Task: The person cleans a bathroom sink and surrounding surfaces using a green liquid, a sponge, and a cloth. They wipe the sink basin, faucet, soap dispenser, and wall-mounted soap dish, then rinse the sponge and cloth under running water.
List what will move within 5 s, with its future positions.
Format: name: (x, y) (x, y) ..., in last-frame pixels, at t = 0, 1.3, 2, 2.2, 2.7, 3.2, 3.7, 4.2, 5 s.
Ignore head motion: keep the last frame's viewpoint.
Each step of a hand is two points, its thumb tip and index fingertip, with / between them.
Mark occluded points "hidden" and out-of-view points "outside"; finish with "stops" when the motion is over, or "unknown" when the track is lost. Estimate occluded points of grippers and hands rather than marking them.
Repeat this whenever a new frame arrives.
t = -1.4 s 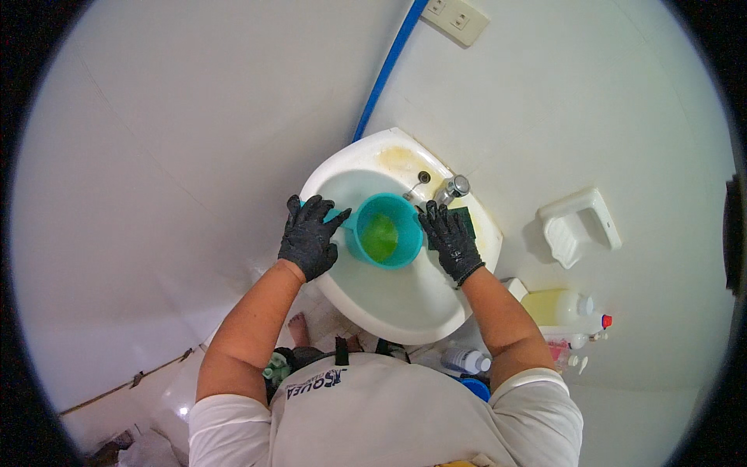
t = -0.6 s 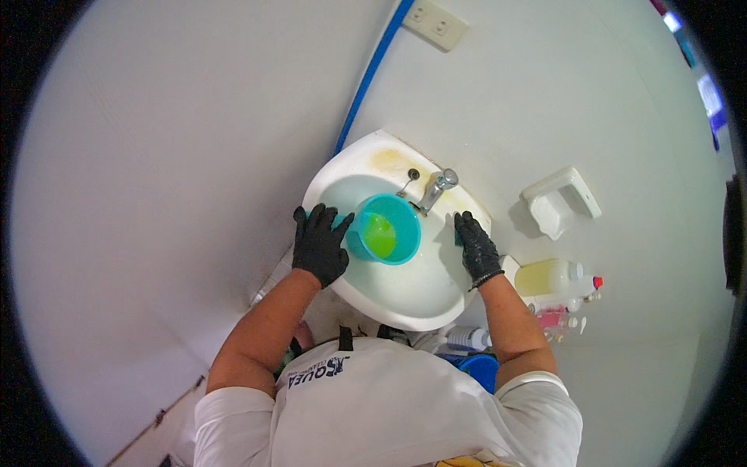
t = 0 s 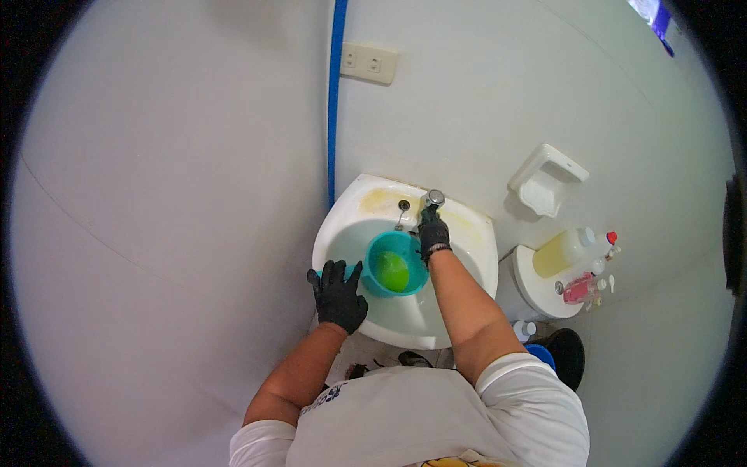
dark green scouring pad: (428, 215) (408, 190) (421, 194) (418, 200) (399, 214) (408, 219) (355, 215) (345, 226) (383, 209)
left hand: (359, 298)/(357, 266) (410, 202)/(412, 203) (412, 175)/(426, 198) (424, 174)/(425, 205) (408, 219)/(397, 206) (414, 239)/(410, 209) (352, 228)/(365, 205) (333, 234)/(355, 217) (359, 220)/(384, 201)
right hand: (419, 221)/(422, 216) (452, 308)/(450, 299) (451, 305)/(452, 306) (450, 305)/(451, 306) (450, 307)/(451, 306) (452, 308)/(451, 302) stops

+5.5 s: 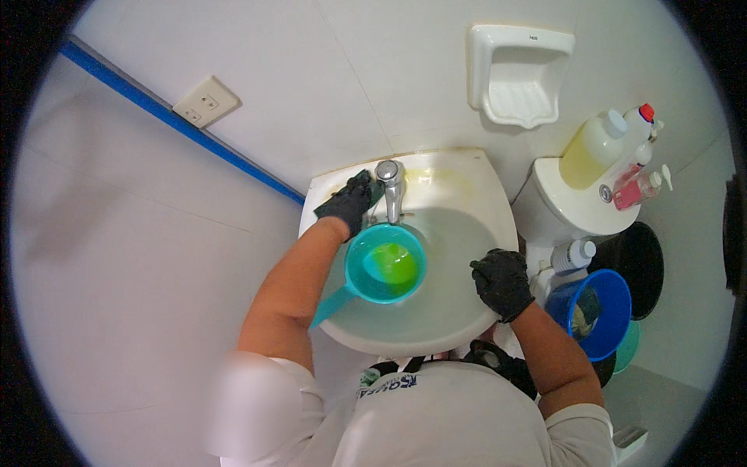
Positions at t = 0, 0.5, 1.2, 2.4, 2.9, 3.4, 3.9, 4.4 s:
dark green scouring pad: (369, 193) (349, 204) (347, 195) (319, 211) (328, 207) (337, 194) stops
left hand: (351, 213)/(370, 184) (372, 206)/(380, 177) (383, 192)/(383, 172) (351, 199)/(346, 188) (352, 203)/(346, 186) (346, 203)/(343, 177) (348, 205)/(343, 178) (346, 211)/(351, 186)
right hand: (478, 275)/(478, 270) (483, 275)/(483, 267) (484, 271)/(484, 268) (488, 267)/(493, 266) (494, 270)/(492, 265) (482, 270)/(484, 267) stops

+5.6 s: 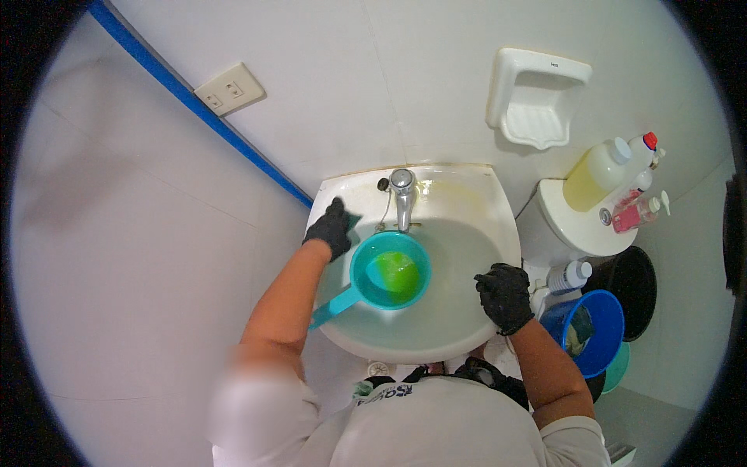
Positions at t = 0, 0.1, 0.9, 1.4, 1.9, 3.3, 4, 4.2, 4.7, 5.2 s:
dark green scouring pad: (347, 221) (340, 236) (361, 203) (364, 203) (360, 206) (348, 227) (355, 203) (351, 225) (351, 229) (312, 249)
left hand: (343, 238)/(340, 204) (334, 253)/(335, 216) (351, 216)/(365, 197) (351, 216)/(365, 194) (352, 216)/(363, 191) (374, 235)/(388, 192) (383, 204)/(391, 171) (380, 235)/(396, 200) (383, 221)/(391, 199) (340, 239)/(326, 217)

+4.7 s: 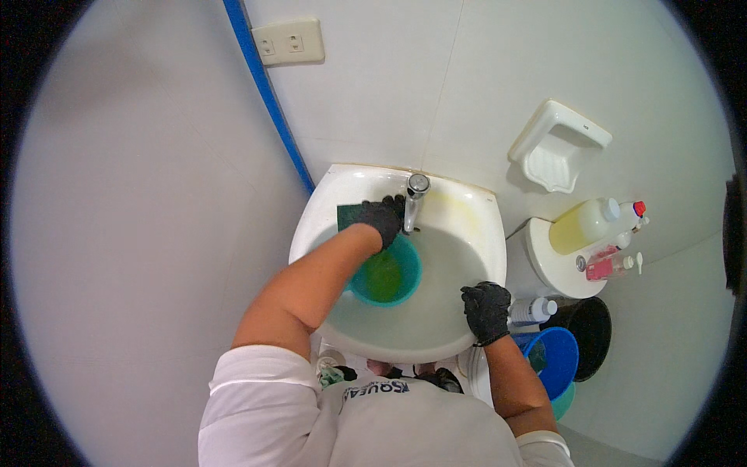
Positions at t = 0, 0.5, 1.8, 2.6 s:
dark green scouring pad: (354, 216) (309, 226) (341, 198) (334, 195)
left hand: (387, 217)/(399, 198) (340, 223)/(331, 198) (361, 201)/(366, 172) (346, 202)/(358, 170)

